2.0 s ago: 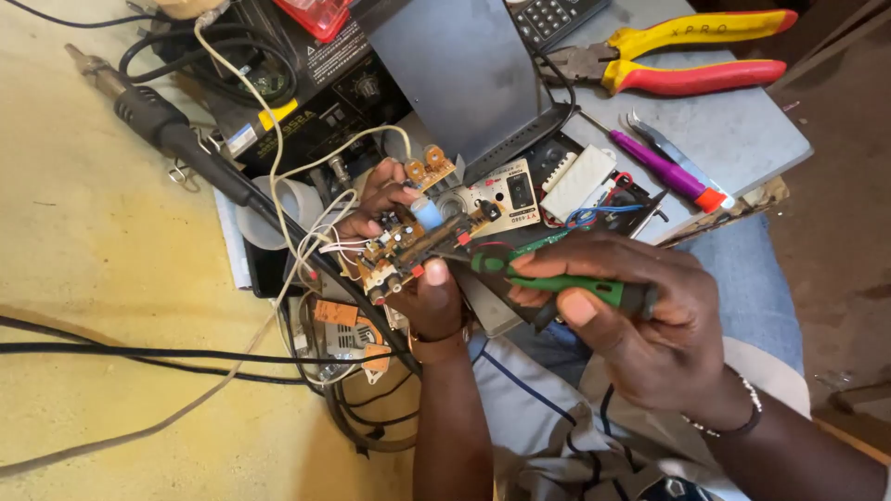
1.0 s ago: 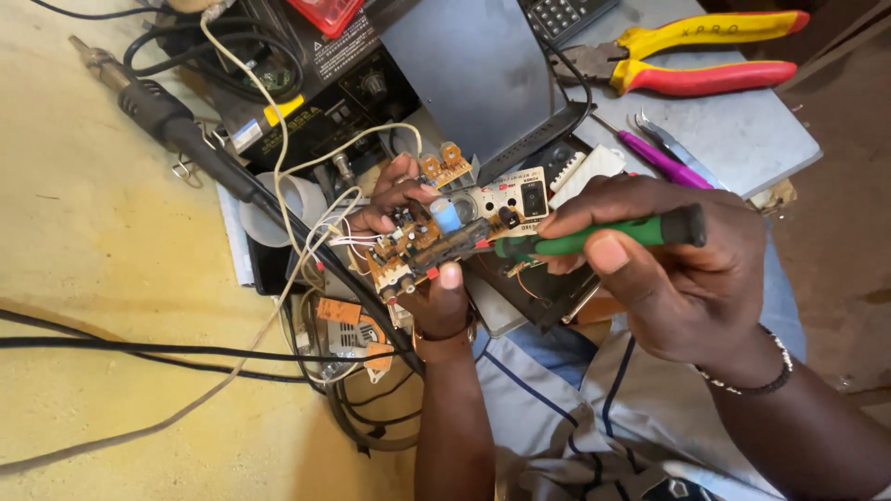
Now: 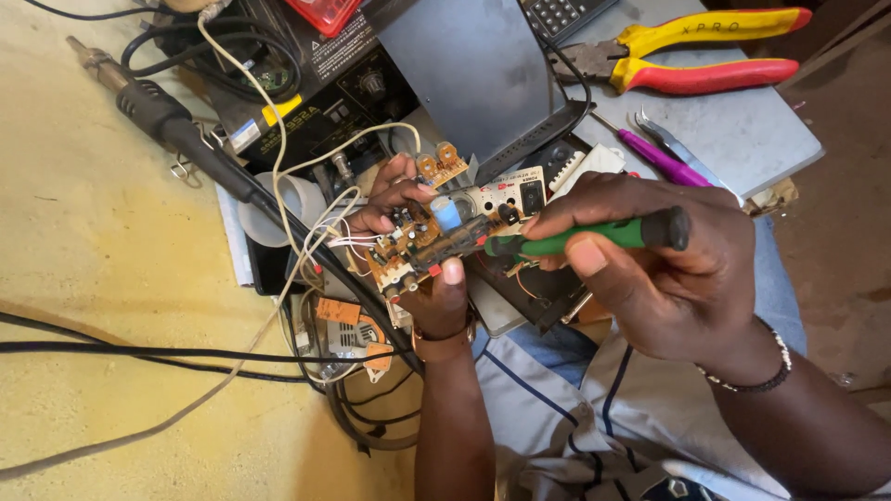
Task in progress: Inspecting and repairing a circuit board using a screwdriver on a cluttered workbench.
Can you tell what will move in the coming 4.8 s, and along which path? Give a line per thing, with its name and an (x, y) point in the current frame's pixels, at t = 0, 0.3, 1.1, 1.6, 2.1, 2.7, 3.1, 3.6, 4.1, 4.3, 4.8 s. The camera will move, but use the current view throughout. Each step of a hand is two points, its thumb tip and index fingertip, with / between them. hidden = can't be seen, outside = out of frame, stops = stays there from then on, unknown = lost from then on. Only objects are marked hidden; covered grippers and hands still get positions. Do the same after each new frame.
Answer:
brown circuit board with blue capacitor: (426, 234) (425, 235) (428, 231) (400, 212) (387, 209) (411, 216) (421, 221) (426, 227) stops
green screwdriver with black cap: (571, 239) (561, 271) (559, 284) (568, 159) (574, 171) (549, 254) (542, 307) (568, 232) (592, 193) (617, 213) (589, 280)
left hand: (451, 259)/(399, 228) (452, 261)/(396, 230) (446, 232)/(395, 227) (417, 231)/(343, 205) (393, 225)/(361, 218) (438, 222)/(382, 231) (452, 219)/(395, 230) (459, 231)/(396, 236) (469, 246)/(400, 227) stops
right hand: (571, 240)/(541, 233) (546, 273)/(525, 243) (535, 282)/(520, 256) (562, 160)/(536, 142) (577, 168)/(555, 148) (544, 263)/(529, 222) (524, 320)/(526, 290) (551, 226)/(534, 221) (597, 177)/(564, 186) (630, 202)/(600, 202) (575, 290)/(579, 260)

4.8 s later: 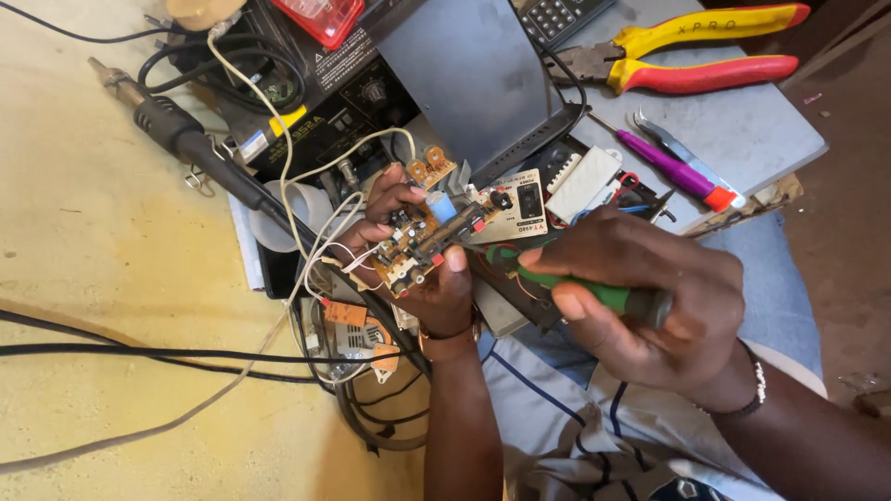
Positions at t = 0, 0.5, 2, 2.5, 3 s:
brown circuit board with blue capacitor: (425, 234) (432, 236) (428, 231) (435, 224) (473, 192)
green screwdriver with black cap: (571, 283) (511, 282) (574, 290) (671, 267) (781, 243)
left hand: (452, 252)/(391, 234) (470, 257)/(396, 238) (454, 247)/(391, 231) (452, 226)/(401, 235) (450, 189)/(435, 119)
right hand: (558, 292)/(562, 264) (492, 288)/(486, 263) (571, 305)/(537, 268) (663, 273)/(636, 237) (779, 257)/(734, 213)

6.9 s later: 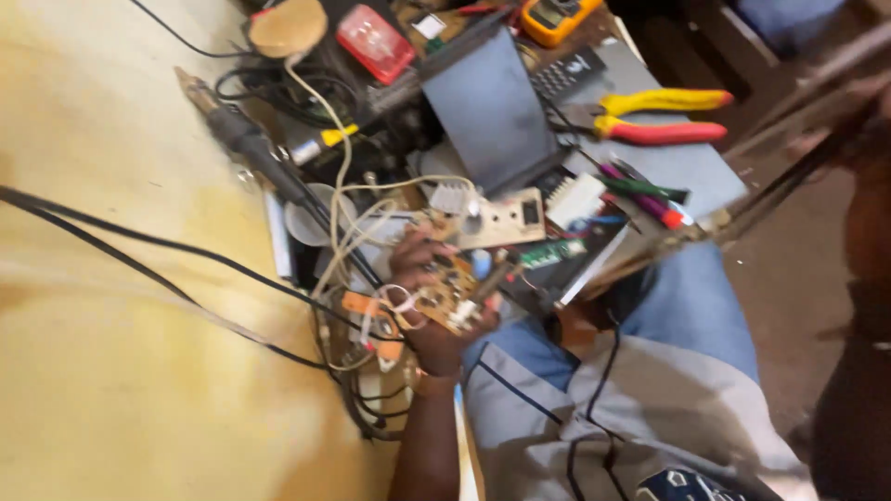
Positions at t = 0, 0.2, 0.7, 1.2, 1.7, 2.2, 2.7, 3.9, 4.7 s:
brown circuit board with blue capacitor: (452, 283) (468, 296) (478, 250) (466, 244) stops
thin black brush: (780, 178) (778, 201) (698, 211) (697, 245) (596, 270) (595, 278) (594, 278) (596, 283) (600, 282)
left hand: (496, 303)/(434, 281) (510, 317)/(441, 291) (513, 269)/(451, 253) (498, 254)/(442, 243) stops
right hand: outside/(856, 117) (832, 181)/(850, 168) (685, 216)/(704, 196) (703, 255)/(698, 235) (574, 270)/(577, 262) (566, 272)/(568, 271) (563, 274)/(569, 269) (566, 275)/(563, 270) (560, 275)/(559, 268)

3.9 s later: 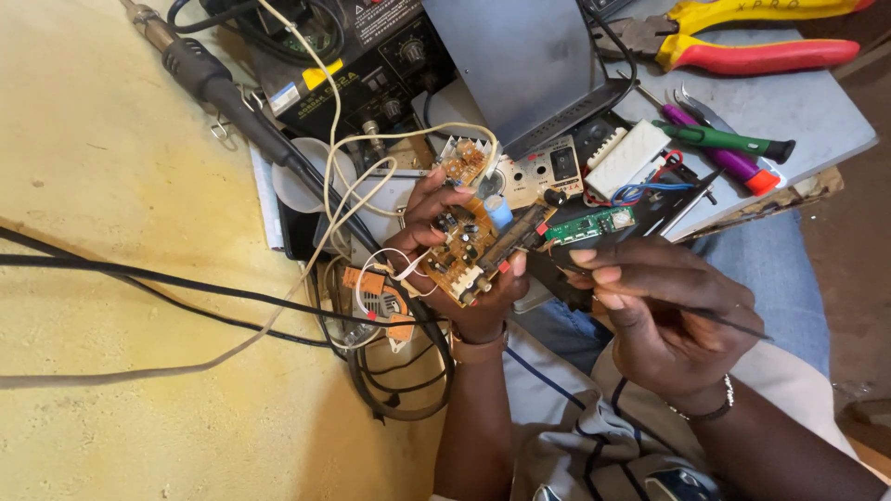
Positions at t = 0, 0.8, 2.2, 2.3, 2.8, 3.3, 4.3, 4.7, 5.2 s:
thin black brush: (651, 299) (658, 305) (657, 308) (657, 308) (655, 303) (632, 301) (607, 311) (603, 317) (623, 314)
left hand: (518, 260)/(443, 238) (516, 258)/(444, 240) (518, 257)/(447, 241) (520, 256)/(447, 239) (520, 257)/(446, 240) (487, 264)/(432, 236) (494, 264)/(434, 238) (505, 265)/(438, 241) (509, 264)/(442, 241)
right hand: (608, 286)/(605, 277) (600, 290)/(600, 279) (612, 292)/(616, 292) (615, 294)/(630, 295) (607, 285)/(608, 281) (598, 293)/(594, 276) (577, 301)/(556, 286) (576, 303)/(553, 288) (590, 305)/(581, 281)

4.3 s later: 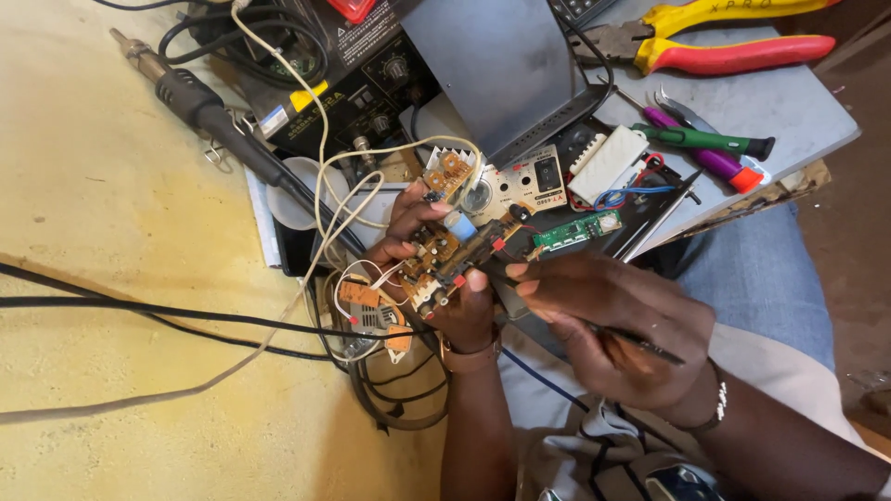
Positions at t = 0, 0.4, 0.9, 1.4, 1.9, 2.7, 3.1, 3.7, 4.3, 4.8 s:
brown circuit board with blue capacitor: (445, 252) (455, 252) (456, 251) (459, 254) (459, 251) (453, 249) (461, 249) stops
thin black brush: (582, 317) (579, 323) (599, 319) (580, 321) (585, 330) (609, 291) (591, 322) (598, 281) (623, 279) (620, 294)
left hand: (472, 275)/(417, 251) (482, 276)/(421, 253) (487, 274)/(424, 254) (495, 271)/(425, 256) (501, 274)/(430, 254) (484, 277)/(426, 253) (493, 272)/(430, 255) (504, 276)/(431, 257) stops
right hand: (553, 308)/(532, 294) (553, 310)/(530, 296) (566, 312)/(556, 288) (534, 306)/(518, 275) (530, 296)/(523, 275) (535, 286)/(527, 267) (524, 295)/(517, 271) (530, 276)/(519, 256) (539, 272)/(532, 256) (534, 274)/(546, 262)

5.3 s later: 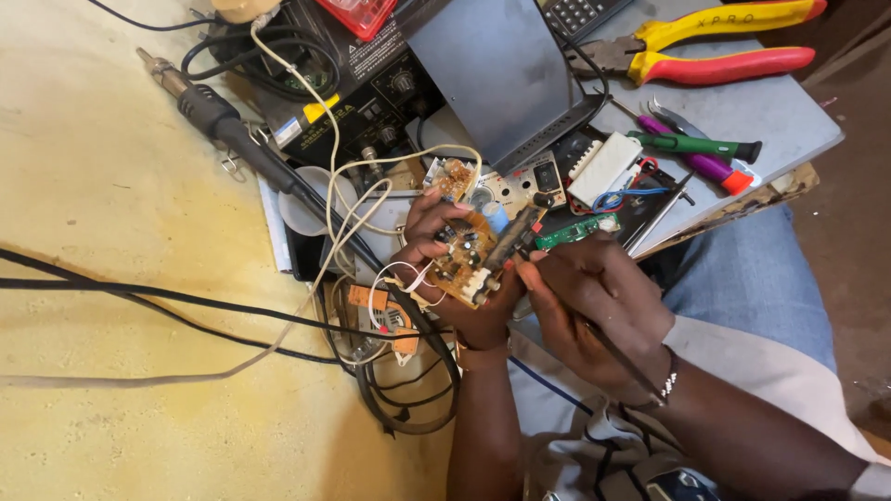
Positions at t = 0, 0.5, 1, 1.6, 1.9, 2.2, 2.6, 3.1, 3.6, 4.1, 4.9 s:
brown circuit board with blue capacitor: (473, 245) (472, 246) (468, 244) (469, 244) (470, 242) (463, 246) (468, 242) (562, 325) (509, 246) (494, 244) (502, 275)
thin black brush: (592, 328) (615, 242) (621, 253) (595, 252) (587, 310) (626, 289) (664, 262) (810, 305) (736, 266) (768, 253) (692, 244)
left hand: (513, 263)/(445, 255) (507, 263)/(440, 252) (498, 267)/(436, 249) (506, 269)/(438, 251) (507, 259)/(440, 253) (496, 268)/(434, 251) (506, 264)/(438, 252) (646, 381)/(518, 326) (503, 292)/(449, 258) (489, 286)/(446, 259) (397, 263)/(379, 205)
right hand: (528, 270)/(536, 265) (538, 241)/(535, 263) (540, 253)/(543, 259) (518, 254)/(519, 263) (518, 278)/(524, 270) (547, 262)/(552, 262) (585, 252)/(574, 255) (776, 307)/(680, 285) (709, 267)/(619, 224) (699, 266)/(646, 268) (603, 262)/(550, 223)

